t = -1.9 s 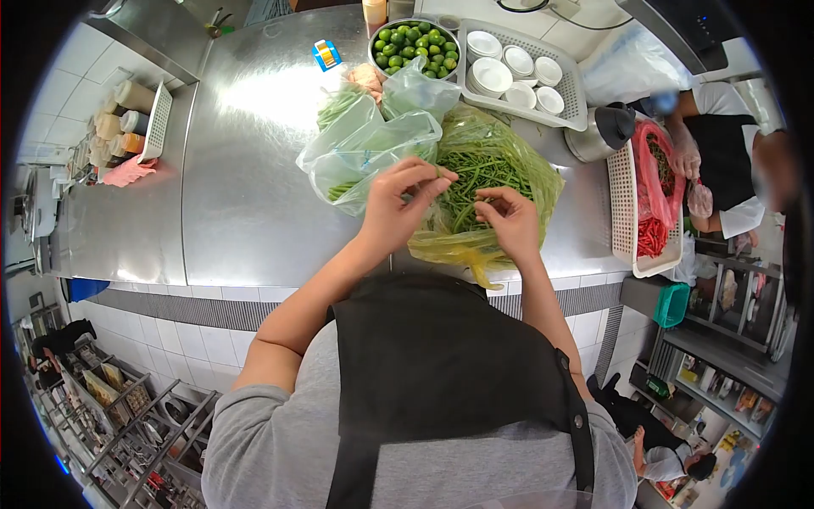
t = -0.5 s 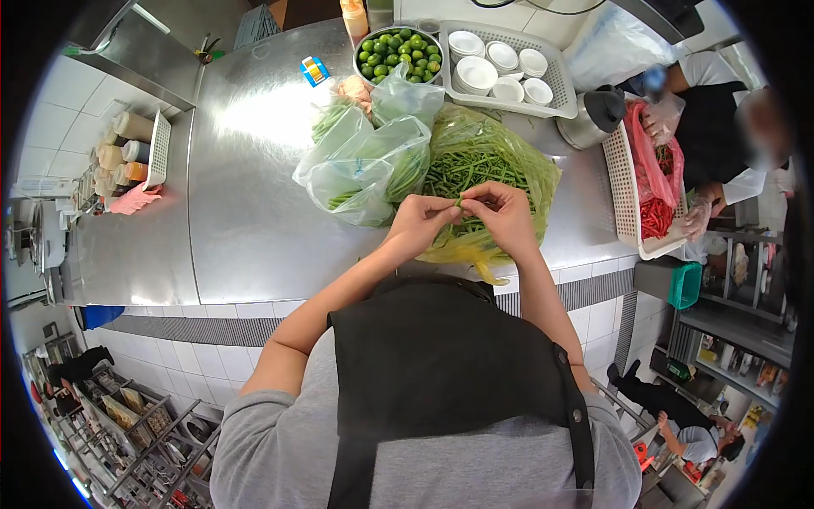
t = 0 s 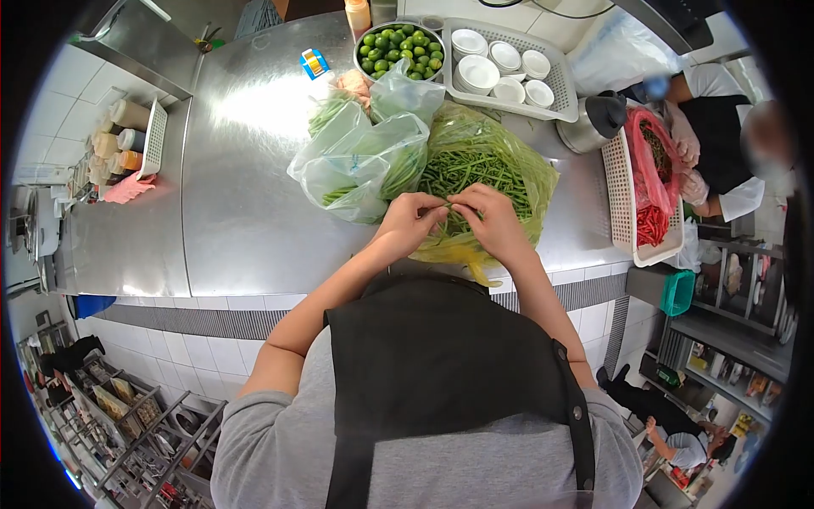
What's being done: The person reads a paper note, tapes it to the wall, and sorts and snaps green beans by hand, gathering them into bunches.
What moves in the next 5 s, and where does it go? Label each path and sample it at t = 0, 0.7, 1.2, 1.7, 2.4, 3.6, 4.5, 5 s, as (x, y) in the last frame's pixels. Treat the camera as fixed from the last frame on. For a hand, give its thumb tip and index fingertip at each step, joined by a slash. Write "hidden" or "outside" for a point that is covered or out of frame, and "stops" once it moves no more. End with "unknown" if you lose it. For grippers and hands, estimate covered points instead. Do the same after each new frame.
bunch of green beans: (444, 205) (438, 202) (442, 203) (432, 198) (414, 170) (409, 183) (411, 200) (420, 203)
left hand: (445, 212)/(446, 211) (441, 205)/(439, 204) (444, 205)/(444, 203) (438, 187)/(448, 186) (408, 155)/(419, 142) (419, 185)/(424, 187) (442, 216)/(436, 205) (448, 216)/(444, 213)
right hand: (459, 209)/(453, 198) (484, 182)/(481, 183) (463, 196)/(467, 196) (478, 182)/(474, 176) (434, 207)/(425, 210) (449, 229)/(444, 225) (481, 187)/(479, 173) (466, 180)/(470, 184)

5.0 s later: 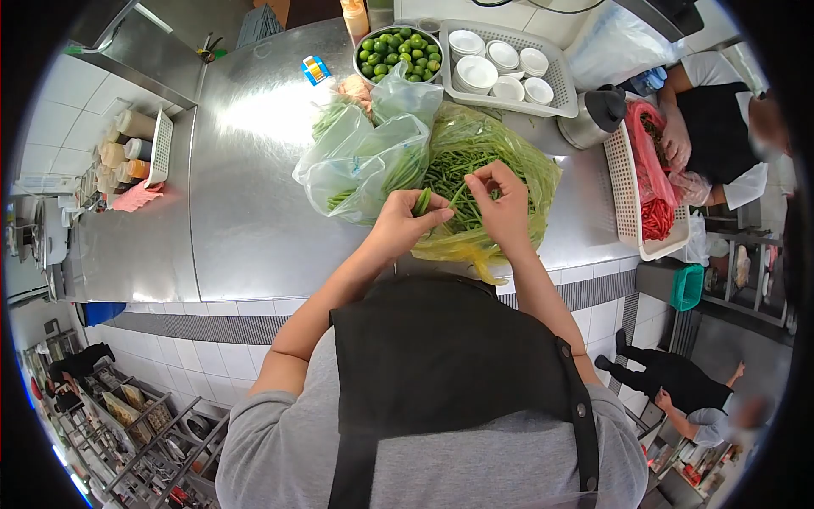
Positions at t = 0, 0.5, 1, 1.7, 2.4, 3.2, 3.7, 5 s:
bunch of green beans: (422, 202) (395, 178) (382, 174) (403, 189) (414, 194) (409, 200) stops
single green bean: (458, 195) (428, 183) (415, 179) hidden hidden hidden hidden hidden
left hand: (450, 214)/(446, 211) (425, 175)/(425, 173) (403, 160)/(406, 159) (408, 180)/(415, 182) (448, 199)/(445, 201) (426, 171)/(410, 183) (433, 179)/(422, 186) (421, 175)/(411, 182)
right hand: (467, 178)/(471, 182) (445, 207)/(460, 208) (461, 192)/(459, 194) (439, 203)/(445, 183) (450, 183)/(452, 181) (429, 231)/(438, 222) (437, 196)/(443, 190) (486, 188)/(482, 178)

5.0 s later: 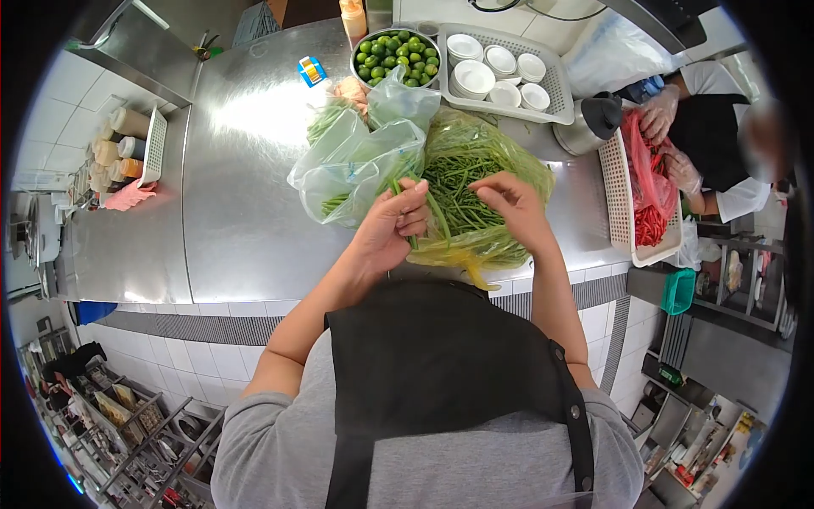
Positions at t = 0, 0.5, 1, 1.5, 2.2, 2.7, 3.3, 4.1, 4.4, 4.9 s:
bunch of green beans: (404, 206) (368, 189) (396, 211) (403, 212) (404, 226) (379, 202) (379, 200) (391, 201) (395, 204) (410, 223)
single green bean: (436, 214) (408, 184) hidden hidden hidden hidden hidden hidden hidden hidden
single green bean: hidden hidden hidden hidden hidden (433, 208) (430, 204) (436, 186) (437, 191) hidden
left hand: (418, 182)/(408, 189) (388, 162)/(382, 171) (396, 178)/(405, 188) (409, 189)/(414, 192) (426, 199)/(437, 201) (411, 180)/(418, 179) (408, 177)/(413, 174) (429, 190)/(432, 186) (435, 197)/(435, 195) (410, 185)/(419, 193)
right hand: (481, 195)/(477, 186) (434, 216)/(438, 214) (465, 203)/(476, 206) (472, 206)/(481, 210) (478, 226)/(485, 222) (446, 242)/(443, 218) (451, 222)/(453, 224) (448, 184)/(448, 181) (443, 179)/(450, 181) (471, 245)/(474, 228)

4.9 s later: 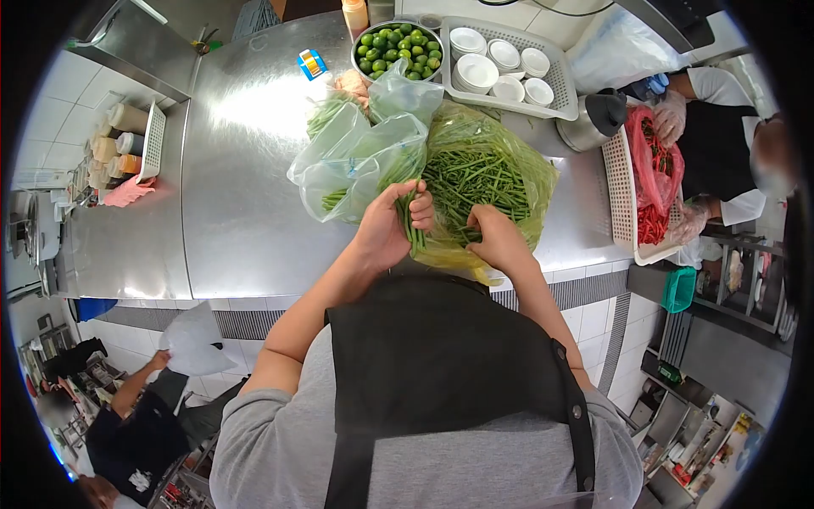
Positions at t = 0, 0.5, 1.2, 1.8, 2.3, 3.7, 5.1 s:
bunch of green beans: (412, 219) (408, 224) (398, 199) (376, 191) (422, 225) (388, 190) (410, 203)
single green bean: hidden hidden (450, 196) (410, 185) hidden hidden hidden
left hand: (412, 181)/(421, 189) (428, 191)/(416, 212) (444, 202)/(441, 200) (411, 182)/(410, 174) (437, 209)/(447, 193) (424, 171)/(426, 171) (449, 208)/(449, 206)
right hand: (473, 241)/(476, 224) (466, 225)/(470, 221) (469, 197)/(465, 203) (482, 200)/(483, 204) (473, 228)/(471, 222) (442, 218)/(442, 222) (464, 193)/(462, 190)

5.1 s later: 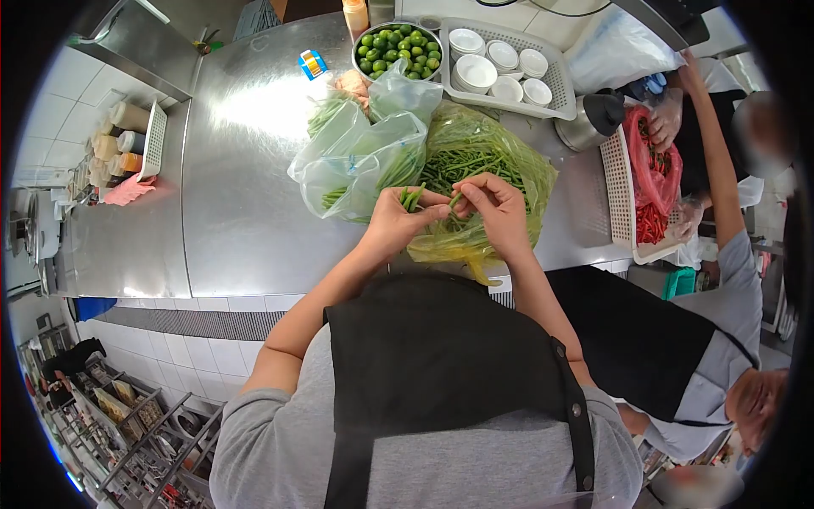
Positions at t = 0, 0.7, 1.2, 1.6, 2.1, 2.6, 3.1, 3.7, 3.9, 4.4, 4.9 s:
bunch of green beans: (410, 200) (396, 187) (396, 192) (414, 230) (417, 228) (414, 201) (414, 205) (375, 180) (371, 181) (369, 183) (394, 209)
single green bean: (454, 201) (426, 177) (422, 177) hidden hidden hidden hidden hidden hidden hidden hidden
single green bean: hidden hidden hidden hidden hidden (462, 192) (451, 202) (415, 184) (413, 181) (410, 184) hidden
left hand: (449, 205)/(449, 203) (425, 178)/(431, 179) (417, 181)/(424, 181) (428, 203)/(432, 209) (440, 219)/(452, 218) (449, 207)/(448, 199) (444, 216)/(435, 211) (412, 169)/(409, 164) (408, 169)/(404, 165) (399, 166)/(401, 168) (413, 181)/(409, 202)
right hand: (463, 190)/(461, 188) (439, 217)/(441, 216) (468, 203)/(479, 204) (473, 241)/(480, 221) (474, 227)/(472, 216) (467, 190)/(471, 176) (465, 185)/(464, 191) (448, 226)/(434, 202) (449, 223)/(439, 204) (439, 221)/(440, 215) (481, 198)/(472, 182)

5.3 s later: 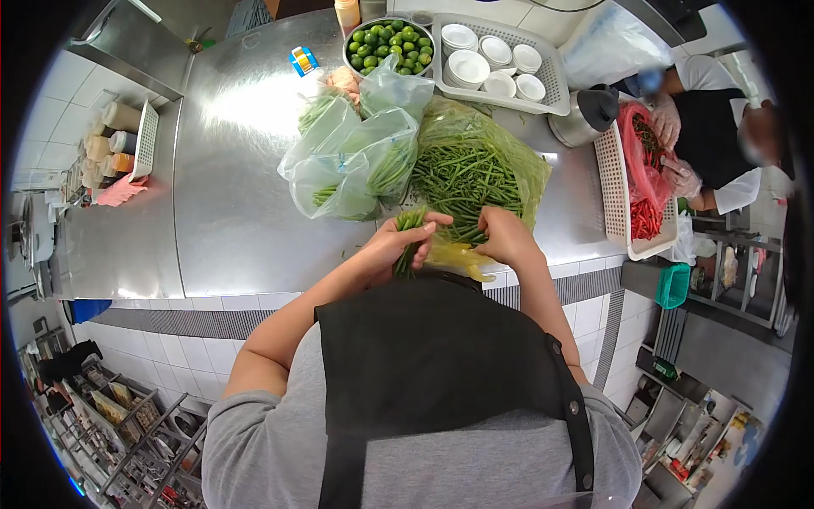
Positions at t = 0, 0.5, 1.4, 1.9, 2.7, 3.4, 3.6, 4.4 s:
bunch of green beans: (407, 239) (390, 217) (404, 199) (386, 192) (389, 207) (404, 199) (399, 197) (345, 174)
single green bean: hidden hidden hidden hidden hidden (428, 196) (429, 199) (392, 184)
left hand: (434, 220)/(446, 229) (421, 204)/(430, 205) (434, 206)/(428, 210) (425, 193)/(422, 195) (412, 180)/(411, 203) (429, 203)/(428, 198) (427, 199)/(425, 194) (369, 154)/(374, 148)
right hand: (480, 240)/(485, 228) (470, 203)/(473, 197) (439, 191)/(441, 193) (461, 182)/(464, 192) (451, 217)/(456, 214) (435, 193)/(441, 193) (445, 182)/(446, 192) (493, 169)/(488, 178)

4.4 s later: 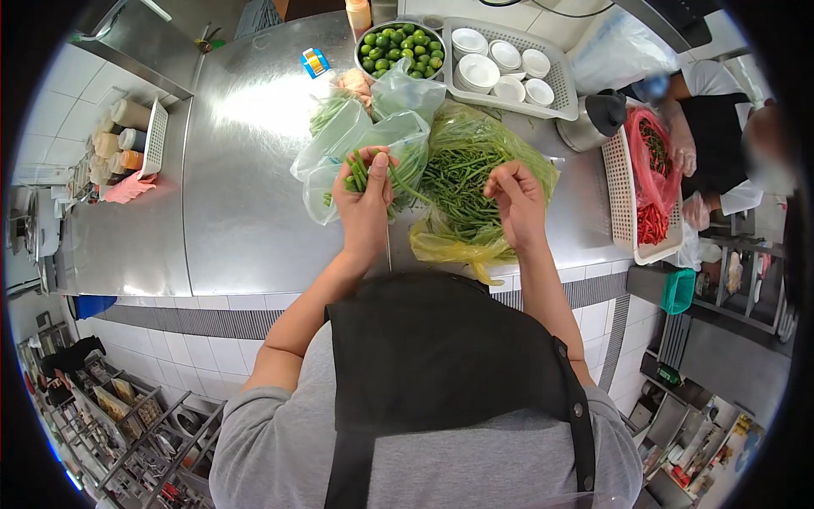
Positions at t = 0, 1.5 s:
bunch of green beans: (359, 176) (400, 188)
left hand: (383, 156)/(387, 150) (428, 179)/(430, 187)
right hand: (503, 173)/(499, 181) (455, 198)/(454, 210)

